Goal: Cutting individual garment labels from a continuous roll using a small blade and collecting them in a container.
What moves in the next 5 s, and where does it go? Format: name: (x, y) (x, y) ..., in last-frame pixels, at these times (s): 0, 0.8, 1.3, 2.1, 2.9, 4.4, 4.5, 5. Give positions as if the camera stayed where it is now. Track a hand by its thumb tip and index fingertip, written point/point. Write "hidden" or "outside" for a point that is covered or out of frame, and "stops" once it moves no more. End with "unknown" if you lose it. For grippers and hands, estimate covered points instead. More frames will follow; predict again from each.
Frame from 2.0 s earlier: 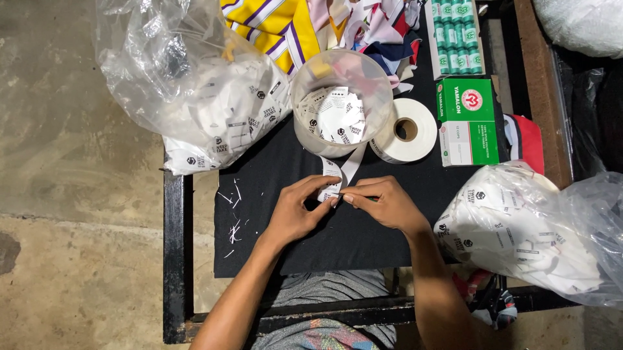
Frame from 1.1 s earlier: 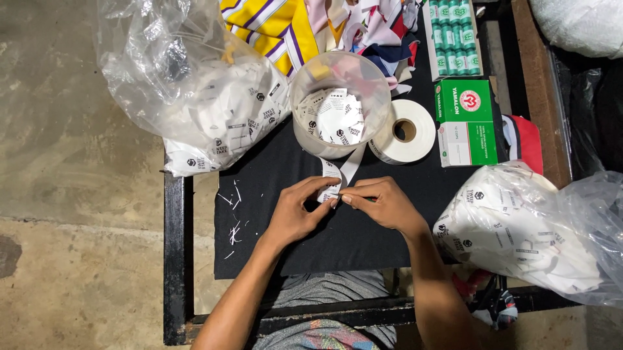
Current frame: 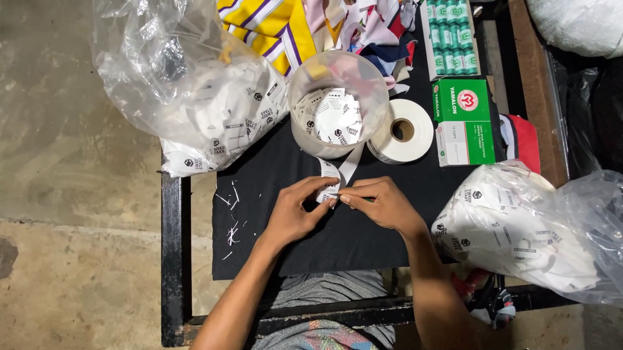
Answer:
small thread snips: (345, 195) (345, 194) (352, 192) (363, 189) (368, 202) (372, 188) stops
white printed label strip on a roll: (330, 181) (330, 182) (326, 180) (335, 179) (337, 197) (336, 194) (336, 191) (343, 197)
left hand: (334, 201)/(338, 180) (334, 200)/(338, 179) (325, 194)/(333, 176) (333, 204)/(336, 170) (328, 210)/(341, 180) (339, 209)/(338, 181) (336, 207)/(335, 179) (346, 219)/(347, 192)
right hand: (345, 197)/(332, 192) (345, 196)/(331, 192) (355, 199)/(341, 190) (343, 186)/(341, 181) (348, 195)/(338, 189) (354, 189)/(343, 171) (349, 201)/(343, 168) (354, 181)/(339, 171)

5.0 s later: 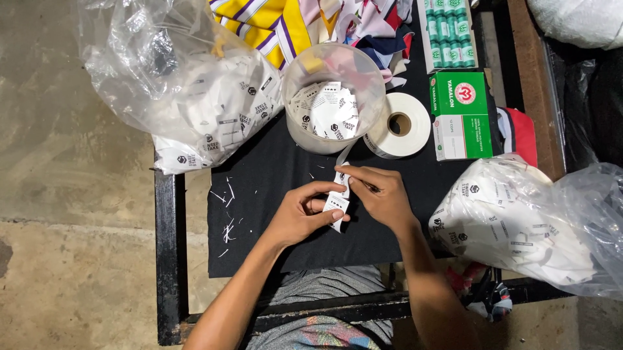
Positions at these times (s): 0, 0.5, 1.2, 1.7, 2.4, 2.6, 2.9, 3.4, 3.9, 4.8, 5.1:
small thread snips: (370, 187) (367, 181) (353, 188) stops
white printed label strip on a roll: (339, 192) (325, 183) stops
left hand: (342, 215)/(343, 187) (329, 198)/(330, 175) (328, 198)/(333, 180) stops
right hand: (350, 176)/(335, 167) (362, 185)/(347, 176) (348, 189)/(336, 187) stops

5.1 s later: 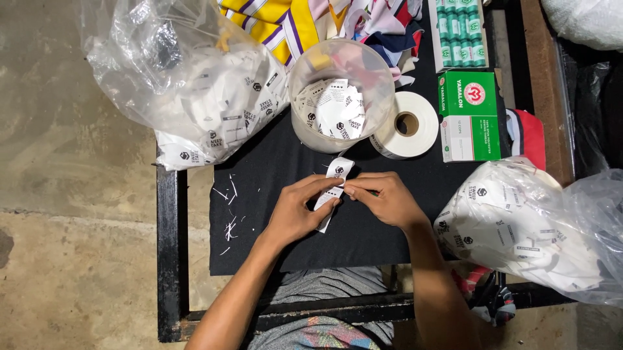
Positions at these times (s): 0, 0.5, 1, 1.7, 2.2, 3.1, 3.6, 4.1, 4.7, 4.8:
small thread snips: (358, 188) (358, 188) (358, 187) (358, 188) (358, 188) (359, 188) (363, 189) (364, 192) (370, 196) (371, 194)
white printed label strip on a roll: (333, 185) (332, 184) (332, 183) (332, 184) (333, 185) (333, 185) (335, 164) (335, 164) (344, 170) (346, 171)
left hand: (337, 200)/(343, 181) (337, 200)/(343, 180) (336, 200)/(342, 179) (336, 200)/(342, 180) (336, 200)/(342, 180) (337, 201)/(343, 179) (336, 203)/(341, 173) (342, 211)/(346, 175) (342, 212)/(345, 169) (342, 210)/(347, 178)
right hand: (349, 187)/(338, 188) (350, 185)/(338, 188) (351, 187)/(338, 187) (350, 187)/(338, 187) (351, 185)/(336, 185) (351, 186)/(336, 183) (355, 193)/(343, 191) (341, 198)/(336, 198) (342, 201)/(340, 199) (347, 197)/(345, 197)

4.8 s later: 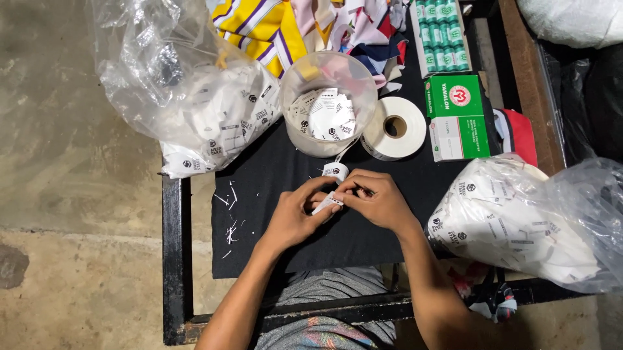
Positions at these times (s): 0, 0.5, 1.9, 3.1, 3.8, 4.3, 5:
small thread snips: (360, 192) (356, 189) hidden (362, 183) (353, 191) (354, 191) (351, 183)
white printed label strip on a roll: (336, 171) (344, 164) (348, 170) (337, 184) (327, 176) (319, 172) (321, 182)
single white garment label: (327, 203) (320, 153) (329, 117) stops
left hand: (334, 208)/(337, 177) (334, 153)/(334, 143) (347, 150)/(357, 142) (333, 197)/(340, 198) (321, 195)/(318, 169) (325, 180)/(320, 178) (326, 195)/(323, 201)
right hand: (338, 195)/(336, 195) (341, 185)/(339, 187) (348, 176)/(350, 163) (349, 181)/(338, 177) (334, 194)/(330, 189) (332, 190)/(326, 186) (344, 184)/(329, 178)

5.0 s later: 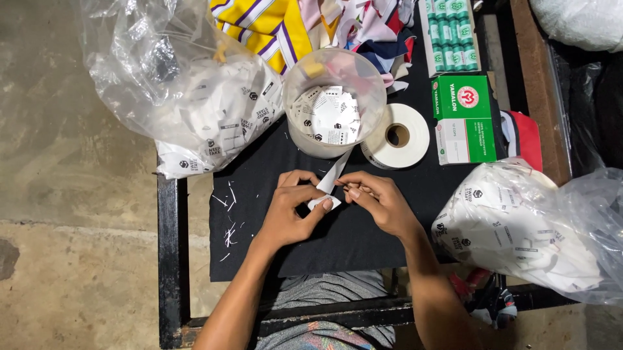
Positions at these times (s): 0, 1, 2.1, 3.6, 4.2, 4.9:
left hand: (332, 201)/(329, 207) (326, 186)/(328, 188) (327, 188)/(329, 188) (330, 191)/(332, 191) stops
right hand: (351, 189)/(335, 182) (337, 186)/(329, 179) stops

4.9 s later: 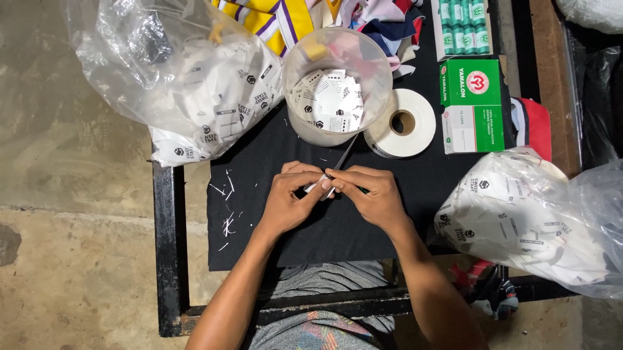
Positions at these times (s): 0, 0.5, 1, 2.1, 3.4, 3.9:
left hand: (330, 185)/(333, 186) (331, 184)/(333, 186) (330, 184)/(334, 184) (330, 184)/(334, 183) (328, 180)/(331, 184) (326, 175)/(328, 174)
right hand: (335, 179)/(324, 169) (335, 180)/(324, 170) (336, 176)/(328, 161) (338, 176)/(334, 173) (341, 175)/(344, 186) (344, 180)/(332, 159)

